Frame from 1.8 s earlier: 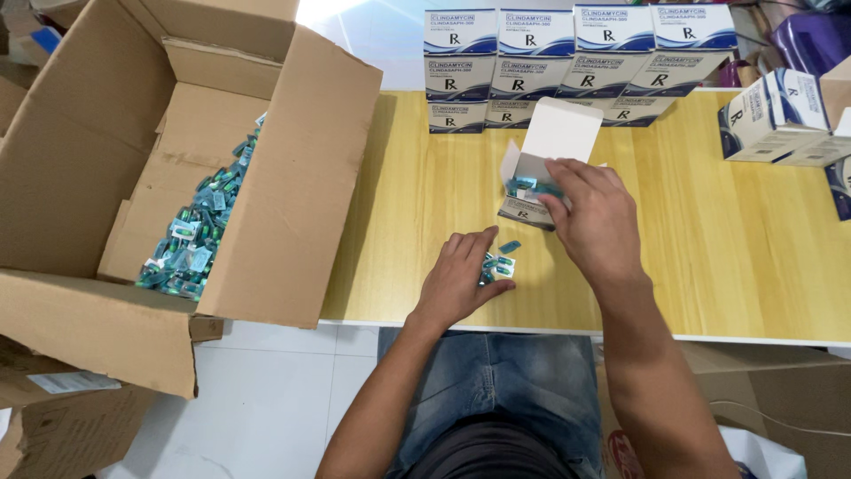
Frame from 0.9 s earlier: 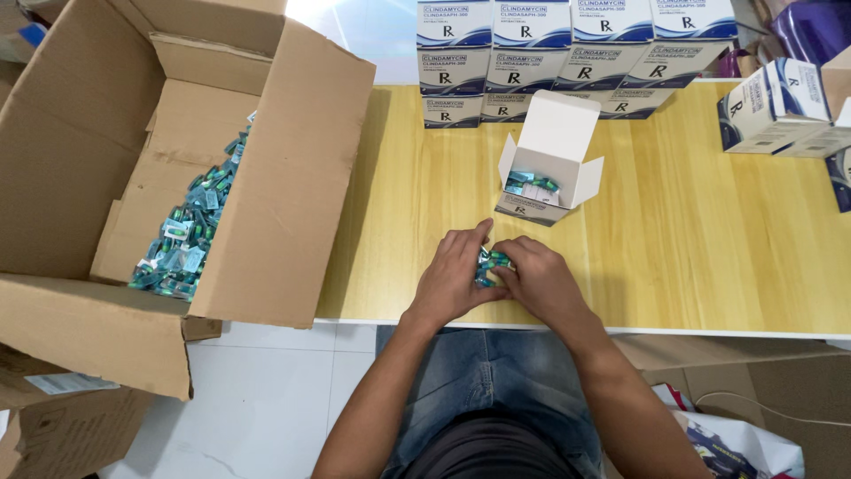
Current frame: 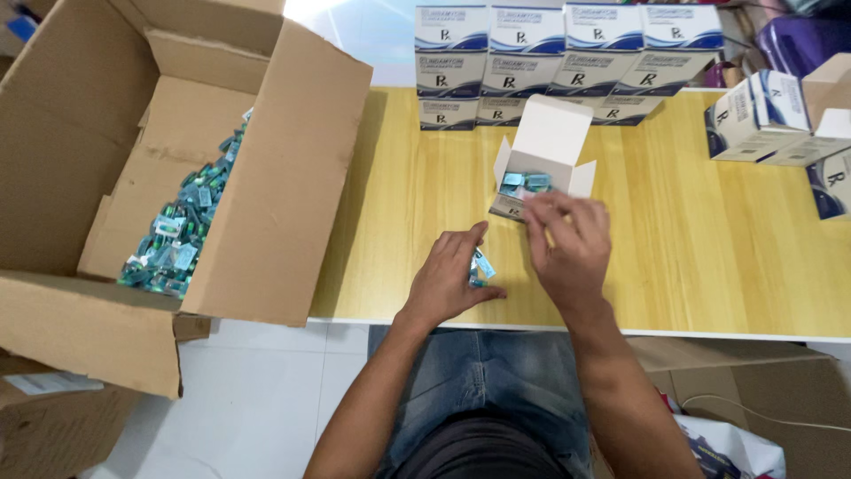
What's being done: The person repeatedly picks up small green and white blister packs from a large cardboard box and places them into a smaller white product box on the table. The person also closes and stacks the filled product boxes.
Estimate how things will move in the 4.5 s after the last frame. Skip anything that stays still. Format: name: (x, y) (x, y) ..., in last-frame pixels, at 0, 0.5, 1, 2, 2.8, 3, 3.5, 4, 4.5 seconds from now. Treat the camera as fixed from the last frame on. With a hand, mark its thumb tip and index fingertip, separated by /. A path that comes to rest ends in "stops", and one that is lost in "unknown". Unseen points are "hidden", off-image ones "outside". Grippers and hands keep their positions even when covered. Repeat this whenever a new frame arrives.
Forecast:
left hand: (502, 299)/(483, 222) (500, 300)/(485, 223) (502, 320)/(479, 217) (495, 276)/(481, 228) (498, 272)/(481, 232) (474, 244)/(470, 217) (482, 255)/(476, 219) (474, 247)/(472, 218) (490, 263)/(480, 232)
right hand: (524, 211)/(528, 193) (525, 223)/(536, 195) (505, 240)/(511, 224) (537, 193)/(542, 181) (527, 212)/(532, 199) (496, 250)/(504, 234) (482, 271)/(481, 243) (489, 263)/(489, 246) (490, 265)/(492, 241)

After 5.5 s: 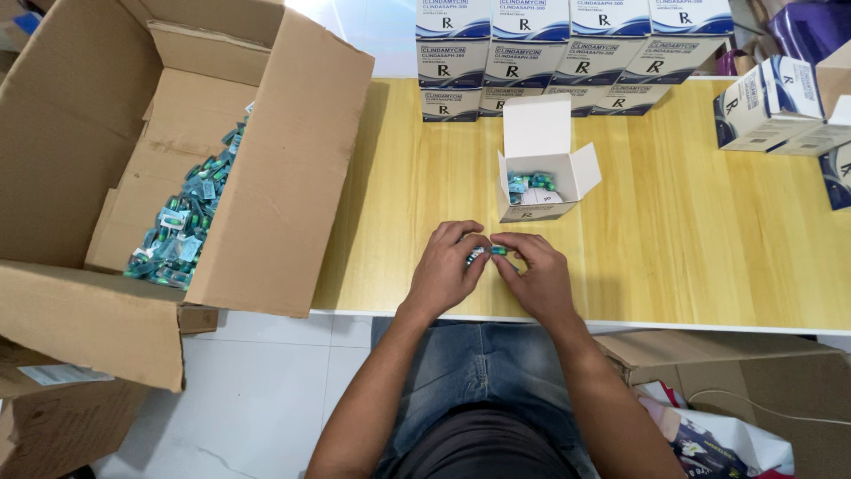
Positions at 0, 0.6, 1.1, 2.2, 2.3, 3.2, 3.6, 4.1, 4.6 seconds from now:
few green and white blister packs: (500, 250) (502, 251) (498, 253) (498, 253) (499, 253) (499, 253) (497, 250) (507, 252) (540, 214)
right hand: (494, 256)/(495, 236) (502, 251)/(501, 235) (491, 260)/(493, 238) (491, 258)/(491, 240) (490, 259)/(490, 240) (491, 259)/(491, 238) (492, 256)/(493, 238) (498, 251)/(498, 234) (539, 218)/(547, 206)

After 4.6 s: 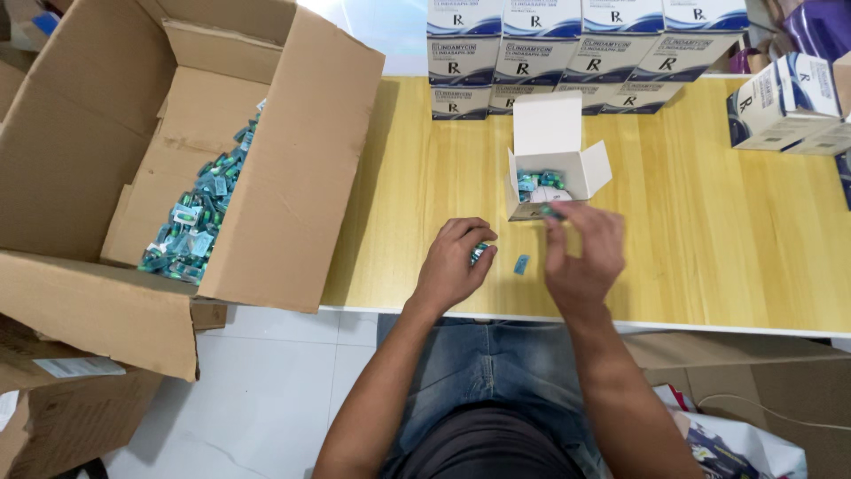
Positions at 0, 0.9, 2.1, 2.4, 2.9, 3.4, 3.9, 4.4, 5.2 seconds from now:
few green and white blister packs: hidden hidden hidden (495, 258) (497, 249) (508, 241) (506, 242) (561, 163) (572, 154)
left hand: (492, 249)/(491, 240) (460, 224)/(467, 202) (460, 226)/(465, 200) (462, 228)/(465, 201) (469, 232)/(471, 208) (480, 239)/(483, 220) stops
right hand: (550, 216)/(558, 203) (504, 255)/(503, 236) (482, 267)/(476, 245) (488, 264)/(487, 253) (497, 256)/(497, 244) (505, 250)/(506, 229) (505, 251)/(506, 230) (559, 169)/(565, 148) (546, 150)/(560, 126)

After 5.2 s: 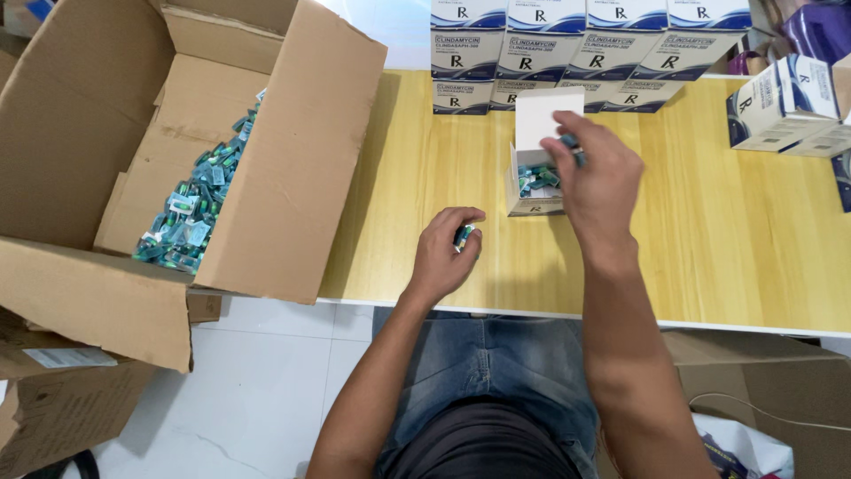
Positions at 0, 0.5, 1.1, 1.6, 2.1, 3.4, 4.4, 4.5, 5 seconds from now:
small pile of green blister packs: (464, 237) (463, 243) (472, 242) (488, 240) (484, 243) hidden (482, 243) (483, 247) (491, 242)
left hand: (475, 231)/(478, 215) (448, 216)/(459, 191) (459, 228)/(464, 204) (491, 249)/(495, 222) (489, 250)/(493, 233) (488, 248)/(501, 225) (496, 248)/(479, 237) (498, 249)/(485, 242) (500, 247)/(488, 238)
right hand: (545, 140)/(560, 116) (526, 174)/(527, 159) (461, 264)/(458, 239) (492, 247)/(491, 232) (505, 237)/(510, 225) (531, 164)/(546, 143) (507, 241)/(505, 232) (514, 238)/(514, 228) (517, 209)/(522, 198)

